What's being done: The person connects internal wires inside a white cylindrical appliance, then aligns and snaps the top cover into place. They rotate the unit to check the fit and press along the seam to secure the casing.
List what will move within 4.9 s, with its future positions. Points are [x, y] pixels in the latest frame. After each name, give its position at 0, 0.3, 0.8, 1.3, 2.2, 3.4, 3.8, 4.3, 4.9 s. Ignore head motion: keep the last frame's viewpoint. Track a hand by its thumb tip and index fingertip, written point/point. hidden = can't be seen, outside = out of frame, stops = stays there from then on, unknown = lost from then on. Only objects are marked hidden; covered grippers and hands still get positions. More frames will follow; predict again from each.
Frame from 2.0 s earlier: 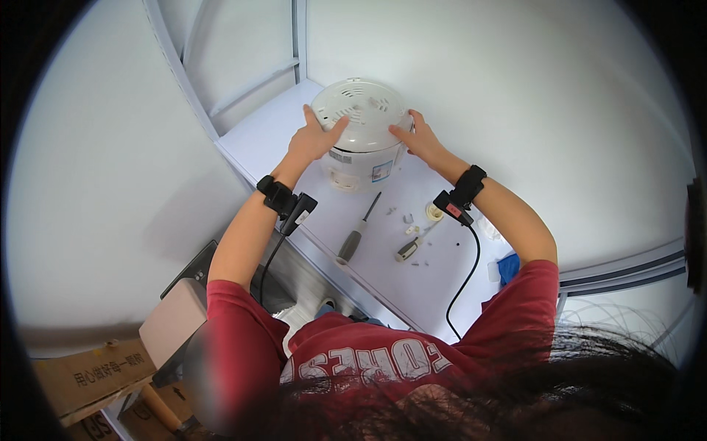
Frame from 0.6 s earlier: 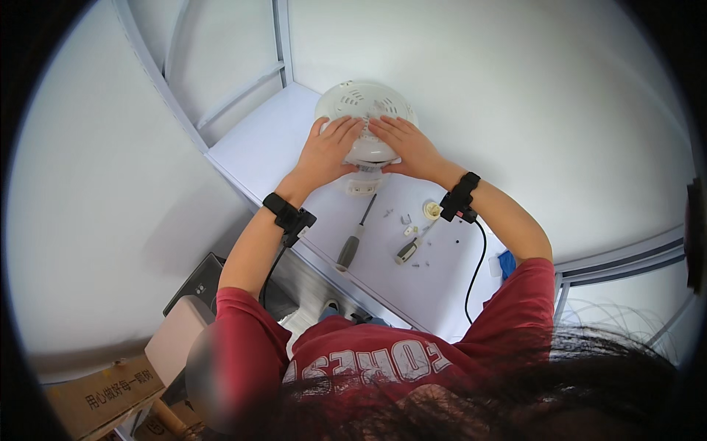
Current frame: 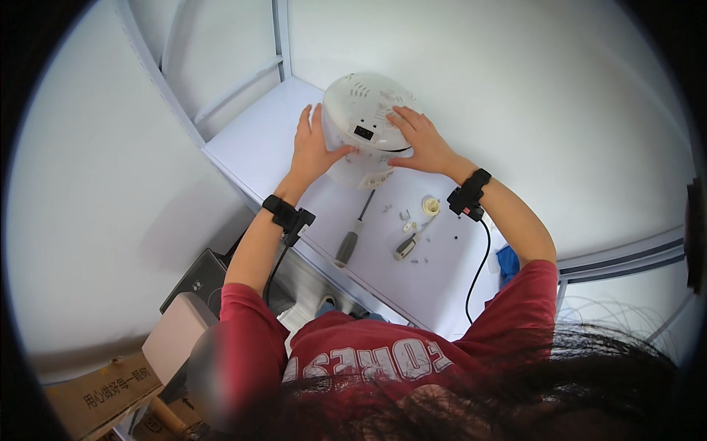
white round vented cover: [371, 109] [383, 111] [383, 109] [384, 107] [385, 113] [424, 94] [413, 93] [381, 110] [382, 111]
white cylindrical appliance body: [363, 158] [371, 156] [364, 147] [362, 148] [363, 156] [370, 146] [373, 144] [359, 146] [360, 148]
left hand: [350, 147]/[321, 106] [357, 139]/[331, 113] [372, 156]/[337, 124] [337, 139]/[314, 131] [358, 132]/[336, 96] [378, 151]/[341, 108] [380, 151]/[350, 109] [383, 154]/[342, 114] [390, 154]/[342, 113]
right hand: [392, 159]/[387, 116] [395, 156]/[399, 115] [380, 151]/[395, 115] [377, 150]/[395, 115] [390, 153]/[401, 119] [429, 97]/[441, 96] [414, 100]/[432, 91] [366, 142]/[384, 106] [367, 138]/[381, 107]

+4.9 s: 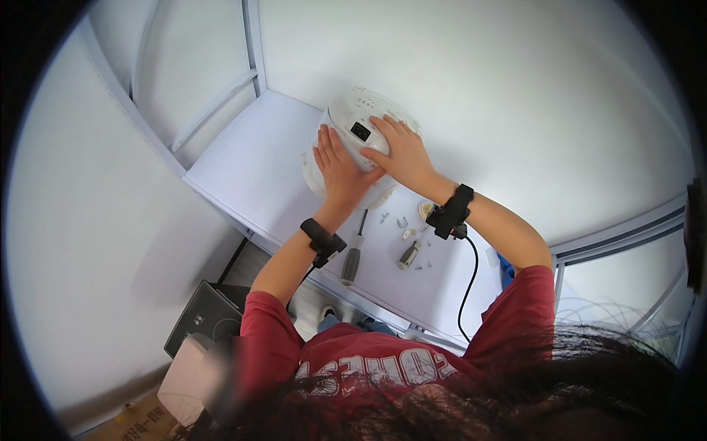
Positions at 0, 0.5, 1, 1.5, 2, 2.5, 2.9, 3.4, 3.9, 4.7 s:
left hand: [384, 165]/[331, 128] [368, 153]/[333, 117] [357, 129]/[319, 104] [358, 126]/[320, 103] [344, 136]/[312, 120] [326, 168]/[313, 179] [318, 162]/[301, 172] [319, 155]/[306, 153] [320, 151]/[310, 151] [317, 150]/[320, 162]
right hand: [361, 153]/[371, 118] [380, 154]/[381, 119] [387, 144]/[418, 115] [387, 137]/[411, 115] [403, 126]/[412, 115] [395, 134]/[395, 120] [375, 148]/[367, 112] [371, 139]/[352, 114] [372, 132]/[359, 108] [372, 131]/[360, 96]

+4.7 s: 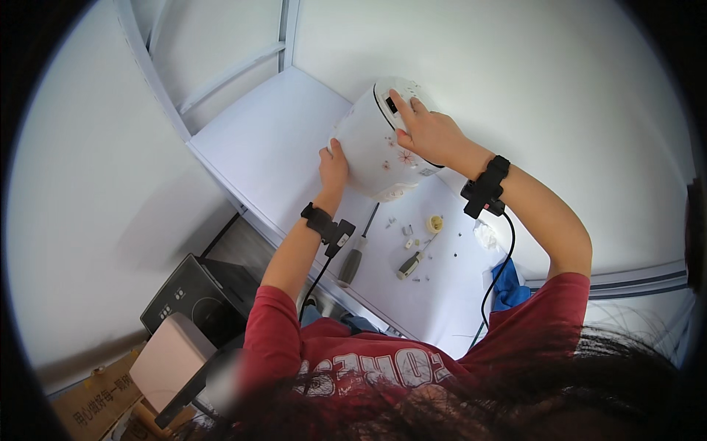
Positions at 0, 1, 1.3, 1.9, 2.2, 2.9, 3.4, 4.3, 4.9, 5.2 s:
white round vented cover: [409, 115] [412, 116] [415, 116] [413, 117] [417, 118] [411, 117] [405, 115] [378, 124] [373, 120] [373, 117]
white cylindrical appliance body: [379, 150] [380, 151] [379, 149] [377, 150] [388, 161] [388, 164] [381, 163] [358, 175] [356, 175] [351, 166]
left hand: [333, 139]/[333, 153] [332, 140]/[332, 153] [332, 140]/[332, 154] [331, 141]/[331, 155] [386, 144]/[387, 102] [402, 153]/[418, 118] [393, 151]/[407, 114] [339, 130]/[322, 94] [350, 151]/[320, 102] [351, 153]/[318, 100]
right hand: [398, 131]/[394, 92] [400, 137]/[389, 112] [388, 163]/[387, 114] [385, 156]/[387, 114] [389, 144]/[396, 101] [415, 167]/[423, 121] [412, 171]/[415, 121] [411, 175]/[396, 138] [426, 131]/[423, 102] [415, 115]/[423, 108]

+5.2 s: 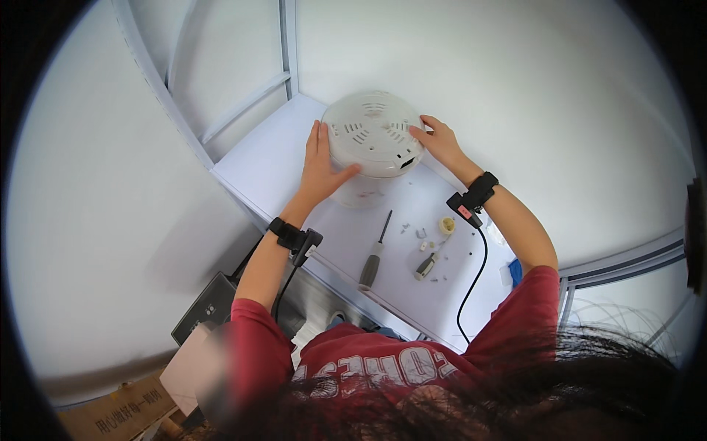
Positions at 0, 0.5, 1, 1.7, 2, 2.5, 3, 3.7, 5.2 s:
white round vented cover: [373, 133] [374, 124] [365, 124] [361, 124] [360, 124] [362, 126] [369, 127] [371, 130] [368, 137]
left hand: [357, 167]/[322, 124] [356, 150]/[325, 110] [353, 147]/[319, 112] [350, 145]/[316, 115] [349, 146]/[303, 117] [350, 156]/[308, 119] [346, 131]/[315, 111] [354, 134]/[327, 106] [339, 127]/[321, 108]
right hand: [411, 126]/[419, 118] [406, 118]/[420, 114] [397, 116]/[406, 112] [397, 112]/[407, 109] [397, 114]/[410, 110] [396, 112]/[412, 113] [385, 115]/[414, 119] [384, 119]/[414, 122] [402, 128]/[410, 127]

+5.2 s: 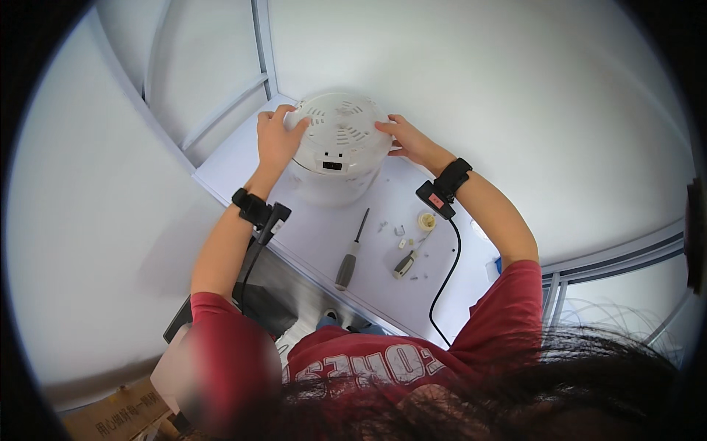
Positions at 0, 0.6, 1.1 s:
white cylindrical appliance body: [337, 185] [343, 181] [351, 178]
left hand: [308, 124]/[291, 107] [307, 123]/[275, 121] [330, 127]/[307, 123]
right hand: [373, 121]/[388, 119] [369, 131]/[398, 118] [380, 130]/[402, 123]

